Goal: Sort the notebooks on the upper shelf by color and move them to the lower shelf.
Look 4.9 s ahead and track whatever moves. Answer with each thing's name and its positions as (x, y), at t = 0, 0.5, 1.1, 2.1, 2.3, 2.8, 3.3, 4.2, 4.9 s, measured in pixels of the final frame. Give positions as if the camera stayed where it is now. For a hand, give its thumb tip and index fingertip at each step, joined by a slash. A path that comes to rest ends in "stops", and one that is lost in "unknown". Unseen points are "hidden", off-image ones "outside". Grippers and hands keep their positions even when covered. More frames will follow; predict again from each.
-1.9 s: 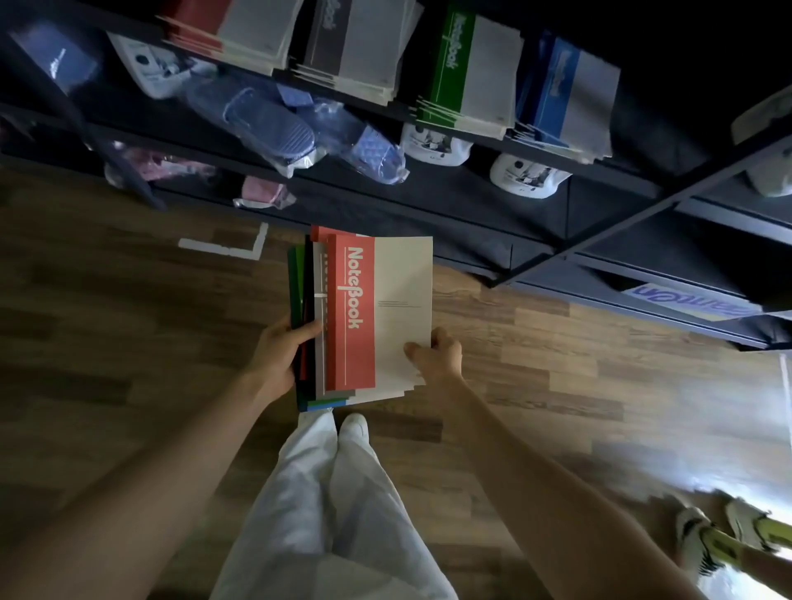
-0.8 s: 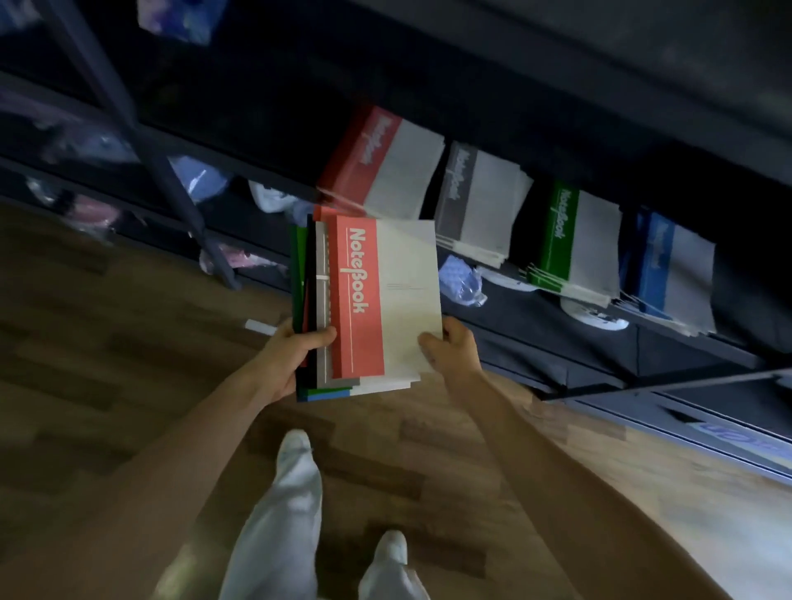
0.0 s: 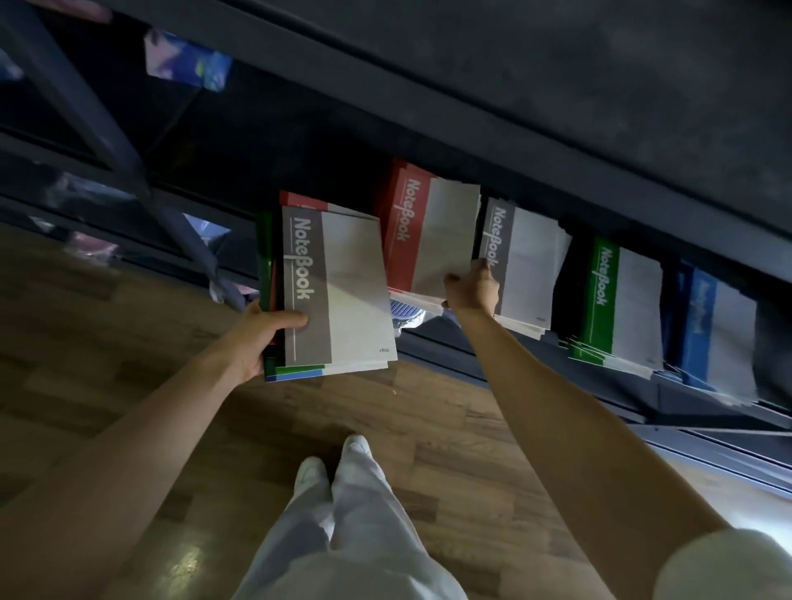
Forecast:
red notebook: (433, 235) (440, 212) (440, 212) (440, 212) (440, 212) (440, 212) (440, 212) hidden hidden
gray notebook: (339, 287) (330, 296) (426, 322) (535, 299) (529, 281) (538, 269) (542, 261) stops
red notebook: (309, 202) (298, 207) (349, 296) (464, 329) (461, 321) (486, 335) (533, 342) (450, 250) (450, 212)
gray notebook: hidden hidden hidden (453, 409) (454, 403) (482, 420) (519, 441) (343, 254) (375, 227)
green notebook: (265, 266) (214, 302) (271, 385) (518, 487) (527, 468) (582, 498) (635, 590) (304, 357) (266, 291)
blue notebook: (303, 375) (288, 392) (347, 419) (426, 427) (426, 422) (449, 438) (476, 452) (314, 344) (315, 320)
left hand: (311, 321)/(305, 306) (299, 333)/(291, 310) (373, 349)/(375, 327) (446, 366)/(429, 340) (440, 362)/(423, 339) (460, 377)/(445, 351) (502, 397)/(486, 358) (325, 284)/(320, 265) (350, 270)/(350, 250)
right hand: (457, 278)/(466, 270) (411, 278)/(409, 299) (456, 354)/(461, 353) (567, 328)/(579, 317) (566, 316)/(562, 299) (541, 314)/(540, 293) (554, 361)/(554, 355) (477, 283)/(474, 268) (416, 254)/(420, 268)

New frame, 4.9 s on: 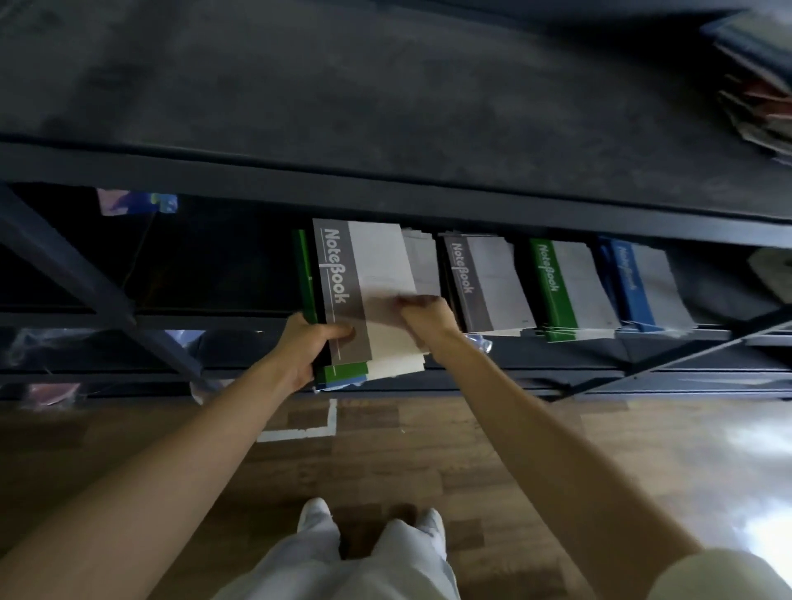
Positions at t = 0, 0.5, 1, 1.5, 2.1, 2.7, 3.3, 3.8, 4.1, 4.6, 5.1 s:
gray notebook: (366, 291) (481, 288) (498, 287) stops
green notebook: (349, 370) (416, 312) (446, 316) (478, 335) (568, 335) (599, 291) (593, 286) stops
blue notebook: (340, 385) (435, 381) (459, 385) (500, 407) (529, 345) (575, 318) (591, 308) (650, 300) (660, 303) (659, 288) (687, 297)
left hand: (356, 332)/(351, 316) (432, 326)/(417, 313) (450, 344)/(423, 317) (485, 362)/(463, 343) (553, 354)/(528, 345) (562, 337)/(544, 326) (573, 332)/(556, 320) (633, 320)/(604, 315) (629, 333)/(593, 298) (607, 345)/(574, 314) (628, 391)/(593, 353)
right hand: (401, 300)/(407, 310) (513, 316)/(514, 303) (540, 309)/(535, 290) (520, 305)/(514, 312) (595, 363)/(591, 356) (639, 310)/(625, 304) (603, 298)/(596, 310) (661, 326)/(646, 311) (685, 325)/(674, 310) (689, 312)/(682, 302) (657, 376)/(660, 339)

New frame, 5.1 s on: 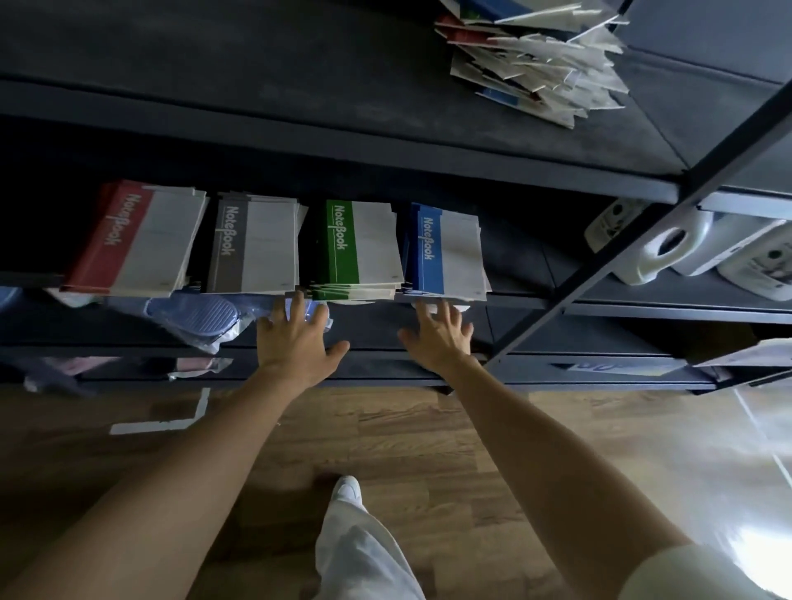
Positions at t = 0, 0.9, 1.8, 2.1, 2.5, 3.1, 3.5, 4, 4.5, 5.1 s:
blue notebook: (520, 7) (520, 7) (520, 7) outside outside outside outside (385, 60) (343, 60) (341, 83)
left hand: (345, 338)/(322, 302) (203, 273)/(140, 166) (457, 27)/outside (446, 5)/(433, 7) outside outside outside outside outside outside
right hand: (400, 328)/(417, 293) (291, 240)/(338, 145) (480, 24)/outside (487, 20)/(488, 14) outside (453, 18)/(469, 25) outside (437, 6)/outside outside outside

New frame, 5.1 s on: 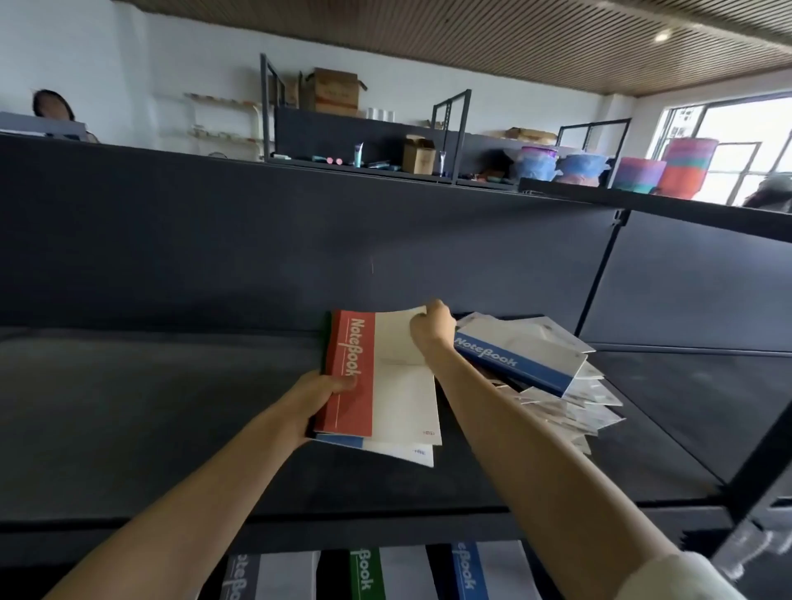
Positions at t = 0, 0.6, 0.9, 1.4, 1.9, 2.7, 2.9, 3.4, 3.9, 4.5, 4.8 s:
blue notebook: (371, 448) (387, 434) (389, 437) (340, 453) (293, 509) outside outside outside outside outside outside
green notebook: (328, 340) (317, 345) (325, 336) (265, 373) (194, 411) outside outside outside outside outside outside
red notebook: (381, 375) (378, 376) (385, 372) (316, 429) (225, 443) outside outside outside outside outside outside
blue notebook: (520, 353) (516, 350) (476, 331) (292, 398) (227, 474) outside outside outside outside (504, 591) (489, 567)
left hand: (362, 379)/(354, 380) (366, 382)/(358, 382) (370, 375)/(360, 371) (330, 401)/(321, 389) (254, 441)/(259, 430) outside outside outside outside outside outside
right hand: (429, 321)/(423, 314) (478, 358)/(484, 346) (461, 334)/(460, 329) (311, 356)/(309, 370) (338, 446)/(353, 448) outside outside outside outside outside outside

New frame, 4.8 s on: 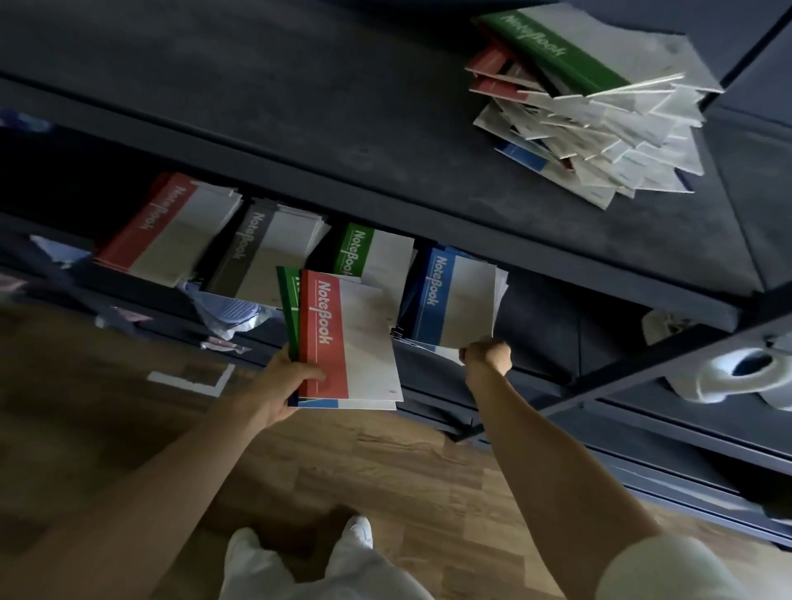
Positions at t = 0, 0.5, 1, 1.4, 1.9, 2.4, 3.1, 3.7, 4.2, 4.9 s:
blue notebook: (340, 403) (377, 396) (246, 344) (69, 299) (16, 284) (109, 280) (279, 266) (284, 275) (372, 306) (467, 310)
green notebook: (290, 309) (328, 304) (211, 279) (88, 241) (60, 232) (161, 227) (369, 280) stops
red notebook: (349, 336) (386, 328) (268, 281) (161, 241) (165, 220) stops
left hand: (330, 378)/(323, 346) (372, 371)/(365, 341) (212, 317)/(216, 293) (21, 264)/(33, 237) outside (74, 251)/(91, 221) (251, 292)/(259, 259) (259, 305)/(258, 276) (335, 340)/(344, 311) (392, 346)/(393, 323)
right hand: (471, 355)/(472, 349) (409, 360)/(413, 358) (293, 308)/(307, 300) (181, 275)/(210, 276) (163, 266)/(192, 258) (152, 239)/(167, 258) (380, 309)/(383, 307) (387, 325)/(399, 321) (400, 377)/(400, 352) (495, 355)/(491, 343)

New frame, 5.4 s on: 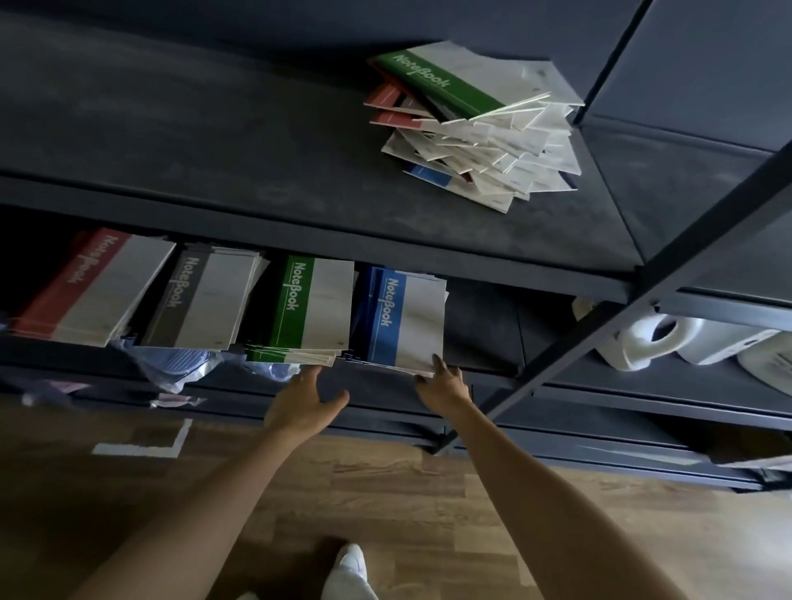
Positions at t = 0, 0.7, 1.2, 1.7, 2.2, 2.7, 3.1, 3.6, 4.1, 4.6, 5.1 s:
green notebook: (460, 79) (460, 79) (460, 79) (460, 79) (446, 78) (355, 59) (317, 86) (336, 121) (354, 155) (374, 160) (331, 162)
gray notebook: hidden hidden hidden hidden hidden (451, 44) (448, 58) (276, 8) (278, 49) (300, 57) (307, 111)
red notebook: hidden hidden hidden hidden hidden hidden (358, 32) (358, 32) (437, 61) (361, 33) (265, 64)
left hand: (347, 388)/(321, 363) (270, 430)/(247, 356) (255, 333)/(225, 238) (349, 171)/(324, 96) (378, 124)/(361, 90) (365, 40)/(387, 51) (293, 81)/(301, 63) (333, 82)/(343, 69) (292, 89)/(302, 70) (312, 52)/(327, 73) (269, 84)/(273, 77)
right hand: (415, 375)/(433, 352) (324, 431)/(361, 378) (321, 318)/(376, 260) (421, 143)/(448, 103) (478, 108)/(469, 102) (362, 78)/(359, 72) (437, 134)/(443, 111) (318, 76)/(327, 90) (438, 112)/(449, 103) (380, 55)/(357, 30) (412, 110)/(439, 101)

